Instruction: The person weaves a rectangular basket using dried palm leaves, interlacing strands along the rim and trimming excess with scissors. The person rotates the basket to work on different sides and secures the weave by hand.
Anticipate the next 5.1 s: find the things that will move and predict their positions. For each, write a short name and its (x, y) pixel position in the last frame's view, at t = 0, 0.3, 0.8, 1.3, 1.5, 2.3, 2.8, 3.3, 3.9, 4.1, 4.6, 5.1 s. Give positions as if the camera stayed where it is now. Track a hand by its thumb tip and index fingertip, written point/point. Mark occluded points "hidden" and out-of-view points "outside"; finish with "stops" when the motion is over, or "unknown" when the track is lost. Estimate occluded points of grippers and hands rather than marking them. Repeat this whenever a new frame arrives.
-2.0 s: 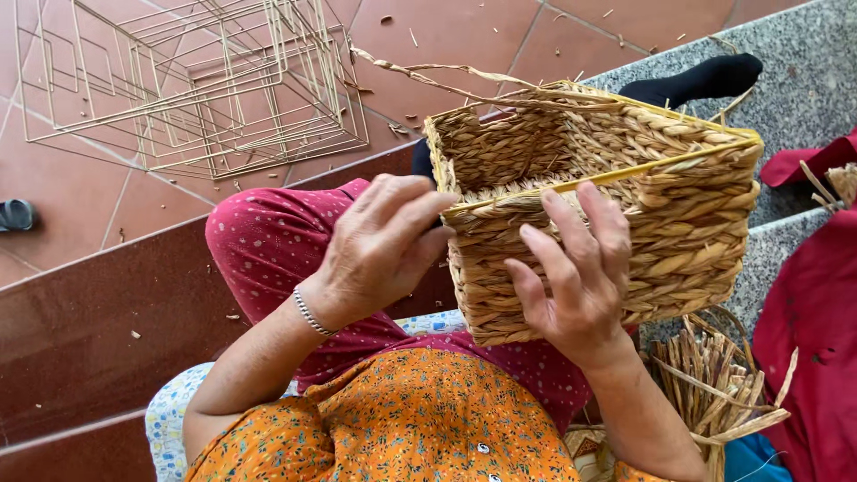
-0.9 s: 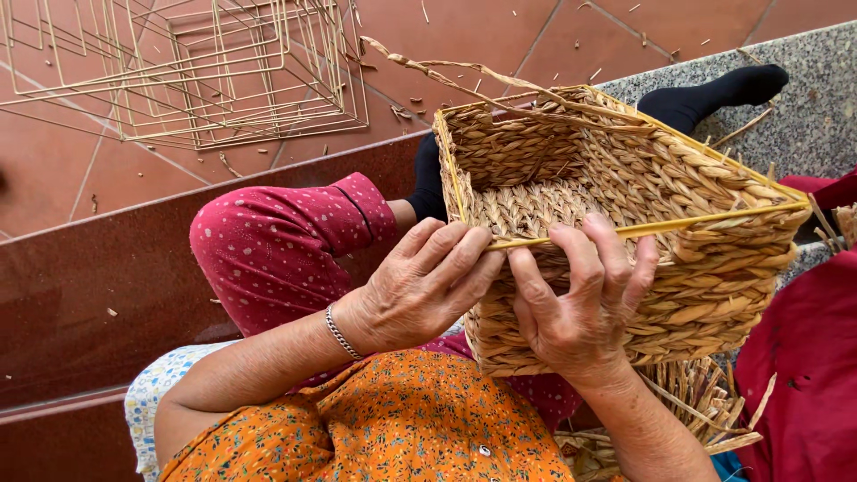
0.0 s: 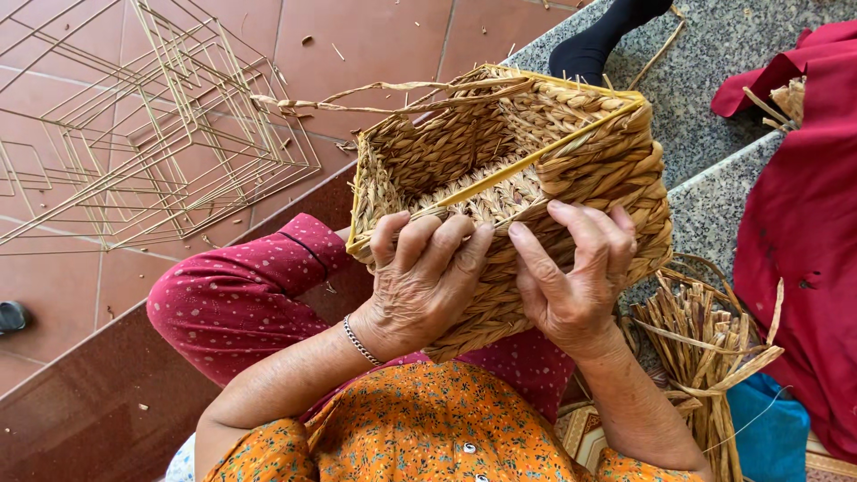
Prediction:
woven rectangular basket: (512, 204) (513, 201) (512, 197) (501, 204) (504, 210) (494, 176) (514, 157) stops
dried leaf strand: hidden hidden hidden hidden hidden hidden (683, 343) (649, 354) (610, 287) (607, 291) (599, 286) (592, 283)
large dark metal scissors: hidden hidden hidden hidden hidden (637, 326) (637, 326) (637, 326) (637, 326) (637, 326) (623, 334) (668, 388)
left hand: (474, 266)/(485, 222) (478, 279)/(497, 225) (476, 270)/(491, 228) (470, 269)/(480, 227) (462, 284)/(488, 236) (419, 214)/(438, 191) (558, 369)/(593, 364) (629, 325)/(639, 316) (573, 249)/(582, 260) (570, 244)/(579, 251) (559, 242)/(572, 250) (557, 240)/(570, 247)
right hand: (526, 250)/(516, 226) (527, 250)/(515, 227) (526, 252)/(514, 229) (520, 240)/(521, 214) (518, 247)/(522, 218) (596, 312)/(600, 305) (678, 335)/(683, 340) (649, 361)/(647, 360) (727, 394)/(724, 400) (576, 338)/(593, 333) (582, 344)/(597, 340) (668, 404)/(610, 341)

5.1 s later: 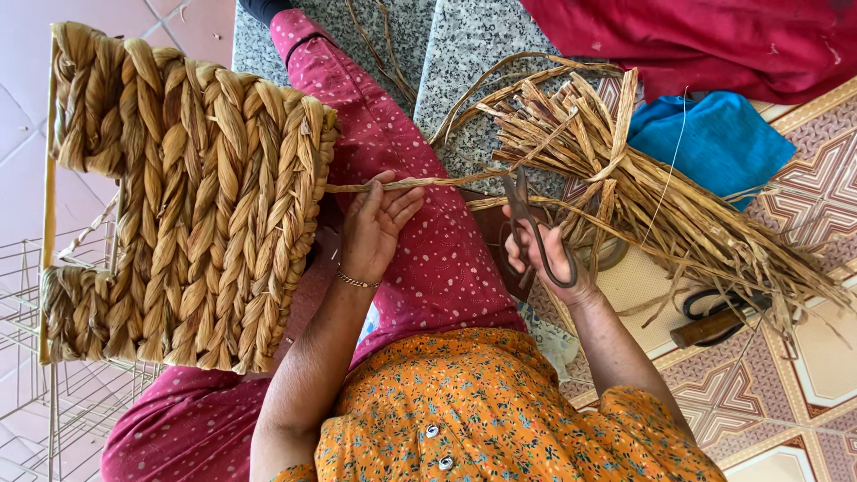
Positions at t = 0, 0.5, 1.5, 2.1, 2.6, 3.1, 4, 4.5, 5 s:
woven rectangular basket: (185, 204) (185, 204) (185, 204) (185, 204) (185, 204) (185, 204) (224, 248) (225, 247) (211, 254)
dried leaf strand: (442, 181) (440, 181) (510, 170) (390, 125) (346, 140) (384, 110) (178, 179) (266, 199) (236, 180)
large dark metal scissors: (530, 228) (559, 214) (311, 346) stops
left hand: (374, 182)/(394, 174) (381, 185)/(400, 177) (433, 235)/(436, 217) (346, 277)/(343, 278) (344, 281)/(343, 280) (351, 314)/(338, 280) (162, 192)/(190, 167) (159, 205)/(194, 155) (142, 203)/(185, 165)
right hand: (562, 232)/(503, 210) (545, 210)/(549, 189) (444, 221)/(440, 217) (369, 141)/(369, 140) (350, 27)/(340, 28) outside (156, 191)/(131, 184) (208, 201)/(140, 206) (188, 178)/(167, 170)

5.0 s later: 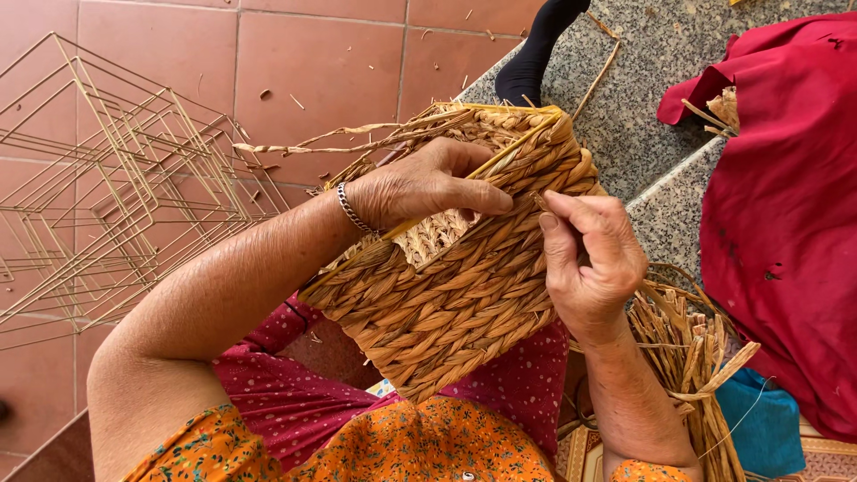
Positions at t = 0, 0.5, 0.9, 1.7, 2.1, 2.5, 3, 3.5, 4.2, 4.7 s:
dried leaf strand: (589, 248) (629, 272) (642, 283) (639, 285) (649, 292) (642, 276) (651, 292) (644, 289) (649, 298) (653, 260)
left hand: (501, 201)/(512, 190) (495, 217)/(517, 196) (498, 207)/(513, 201) (492, 220)/(513, 208) (492, 217)/(513, 201) (493, 222)/(520, 195) (481, 225)/(520, 203) (482, 219)/(519, 198) (463, 175)/(504, 181) (499, 191)/(514, 187)
right hand: (539, 212)/(546, 203) (531, 226)/(525, 205) (537, 220)/(538, 211) (528, 230)/(527, 220) (545, 215)/(548, 204) (540, 230)/(536, 206) (545, 217)/(542, 208) (535, 217)/(533, 206) (536, 213)/(535, 199) (523, 205)/(527, 193)

